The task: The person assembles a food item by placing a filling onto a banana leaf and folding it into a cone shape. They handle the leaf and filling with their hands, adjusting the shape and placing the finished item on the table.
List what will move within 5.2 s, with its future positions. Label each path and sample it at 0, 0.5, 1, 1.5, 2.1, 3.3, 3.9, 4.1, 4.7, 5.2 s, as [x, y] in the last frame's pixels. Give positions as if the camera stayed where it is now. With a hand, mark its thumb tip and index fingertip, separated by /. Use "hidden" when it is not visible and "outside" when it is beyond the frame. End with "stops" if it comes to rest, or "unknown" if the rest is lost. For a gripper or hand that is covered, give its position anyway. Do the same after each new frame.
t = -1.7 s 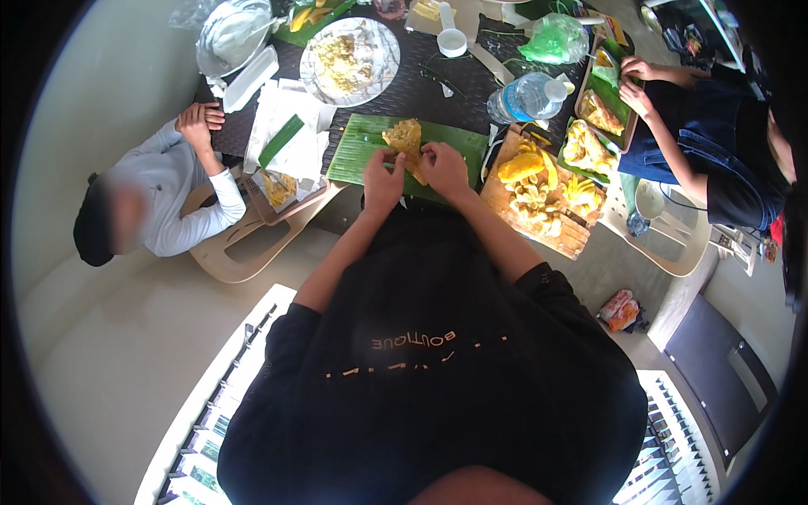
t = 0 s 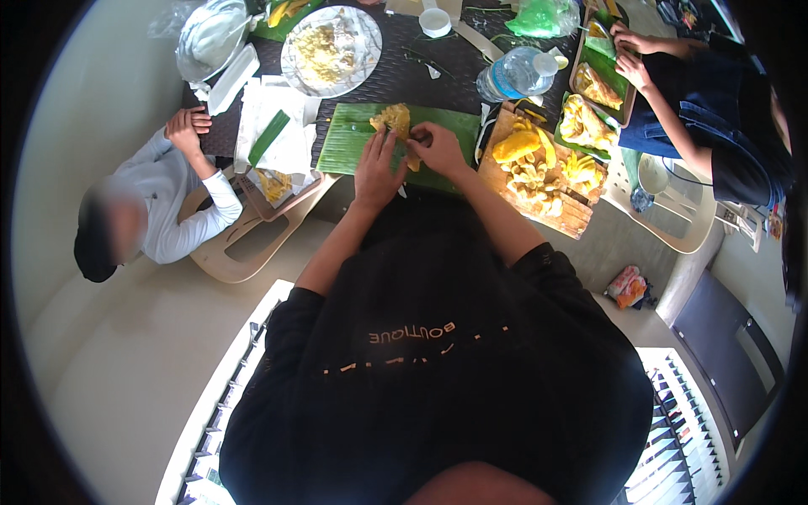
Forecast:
wide banana leaf strip: [400, 146] [383, 157] [386, 163] [387, 161] [394, 160] [388, 158] [398, 142] stops
left hand: [403, 158]/[393, 130] [369, 147]/[358, 147] [375, 152]/[366, 154] [382, 157]/[376, 158] [384, 161]/[376, 161] [384, 157]/[375, 142] [403, 156]/[397, 136] [407, 157]/[408, 138] stops
right hand: [413, 143]/[416, 133] [419, 142]/[427, 126] [397, 150]/[420, 115] [394, 146]/[426, 114] [432, 139]/[445, 128] [419, 143]/[414, 125] [417, 150]/[409, 128] [419, 151]/[410, 127] [417, 147]/[411, 135] [408, 155]/[412, 143]

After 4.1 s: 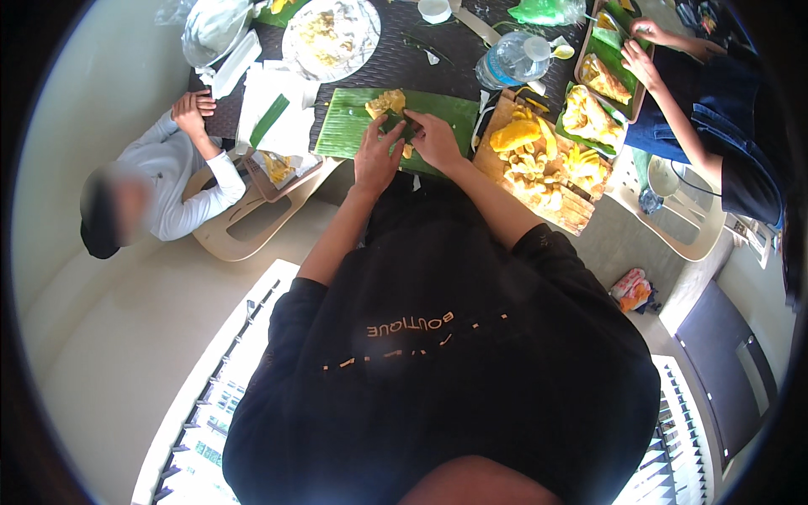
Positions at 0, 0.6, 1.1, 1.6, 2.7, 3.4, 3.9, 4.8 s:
wide banana leaf strip: [395, 125] [396, 125] [395, 128] [398, 133] [367, 151] [369, 141] [372, 139] [387, 157]
left hand: [403, 143]/[404, 124] [403, 139]/[405, 121] [403, 139]/[402, 121] [404, 136]/[395, 121] [361, 138]/[352, 137] [379, 136]/[375, 131] [383, 131]/[381, 132] [369, 147]/[371, 147]
right hand: [416, 137]/[407, 113] [414, 133]/[409, 121] [405, 140]/[409, 129] [406, 140]/[410, 128] [422, 121]/[431, 116] [439, 131]/[451, 129] [439, 133]/[446, 134] [416, 138]/[413, 140]

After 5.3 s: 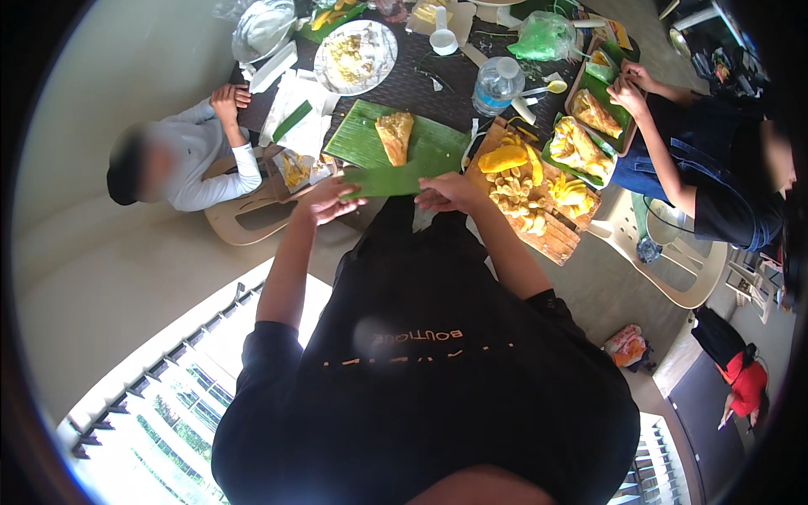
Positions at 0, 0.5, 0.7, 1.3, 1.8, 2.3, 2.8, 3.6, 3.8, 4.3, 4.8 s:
wide banana leaf strip: [383, 182] [281, 110] [297, 108] [290, 114] stops
narrow banana leaf strip: [367, 122] [367, 122] [367, 122] [384, 125] [382, 122] [353, 115] [282, 109] stops
left hand: [353, 185]/[356, 183] [277, 126]/[275, 127] [283, 119]/[270, 118] [378, 122]/[375, 118] [379, 119]/[374, 122] [337, 101]/[333, 103] [271, 126]/[272, 123] [385, 132]/[383, 131] [391, 132]/[389, 134] [400, 130]/[396, 131] [398, 130]/[392, 129]
right hand: [423, 182]/[421, 190] [421, 145]/[419, 149] [422, 144]/[425, 148] [402, 156]/[433, 145] [398, 152]/[425, 146] [394, 151]/[423, 146] [410, 178]/[437, 165] [416, 136]/[431, 133] [410, 136]/[423, 141] [420, 134]/[425, 139] [406, 136]/[417, 138]

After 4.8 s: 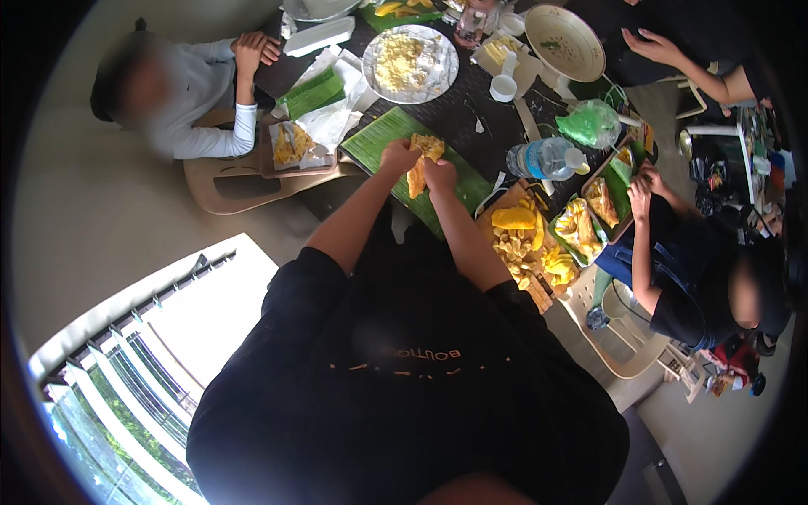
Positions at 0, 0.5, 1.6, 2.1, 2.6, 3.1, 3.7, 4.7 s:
golden filled crepe cone: [422, 160] [420, 161] [424, 162] [440, 186] stops
left hand: [419, 152]/[411, 147] [416, 152]/[412, 145] [418, 160]/[424, 145] [433, 182]/[447, 171] [443, 184]/[451, 172] [430, 179]/[435, 170] [457, 162]/[463, 162] [466, 174]/[467, 171]
right hand: [423, 159]/[431, 164] [429, 159]/[430, 159] [429, 175]/[437, 160] [439, 197]/[452, 188] [451, 195]/[462, 195] [450, 205]/[469, 210] [434, 216]/[455, 217] [418, 204]/[442, 204]

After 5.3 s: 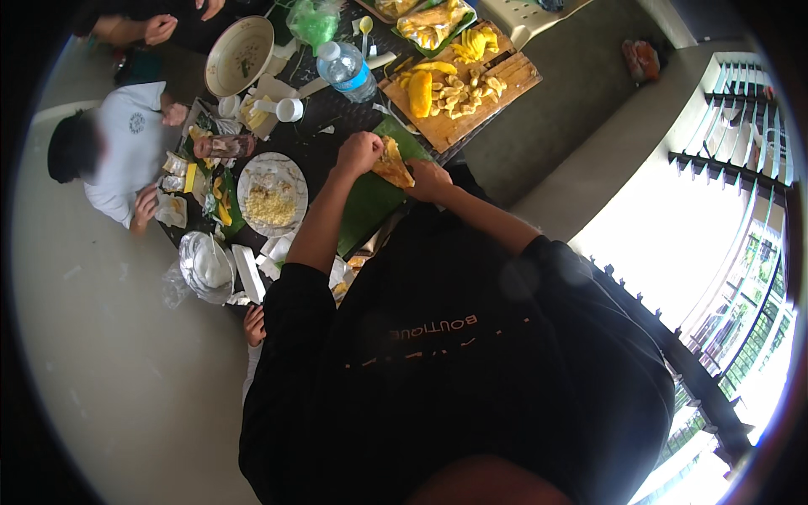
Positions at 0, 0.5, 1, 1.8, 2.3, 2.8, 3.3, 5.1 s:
left hand: [380, 149]/[379, 148] [374, 136]/[377, 134] [378, 141]/[380, 137] [377, 167]/[375, 161] [375, 162]/[373, 159] [381, 166]/[381, 161] [392, 176]/[389, 163] [401, 195]/[376, 189]
right hand: [408, 190]/[409, 165] [409, 191]/[411, 165] [408, 191]/[412, 163] [406, 174]/[410, 168] [407, 171]/[413, 171] [403, 177]/[407, 167] [393, 179]/[397, 170] [449, 151]/[438, 140]

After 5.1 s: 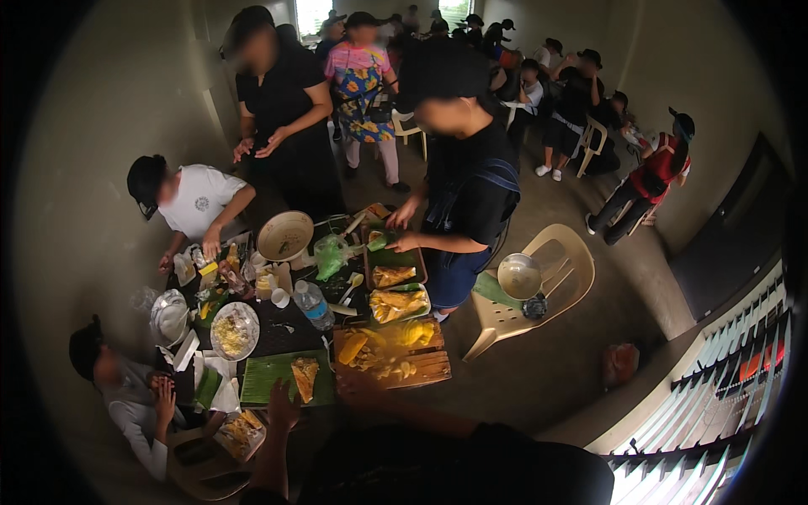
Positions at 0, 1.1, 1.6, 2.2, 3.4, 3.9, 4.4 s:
left hand: [300, 397]/[290, 383] [313, 411]/[312, 386] [313, 415]/[314, 390] [302, 412]/[304, 391] [292, 391]/[296, 381] [351, 389]/[354, 377] [316, 410]/[310, 398]
right hand: [341, 390]/[341, 380] [325, 393]/[333, 386] [328, 399]/[337, 392] [329, 403]/[338, 395] [340, 392]/[347, 386] [430, 389]/[433, 385] [431, 375]/[431, 371]

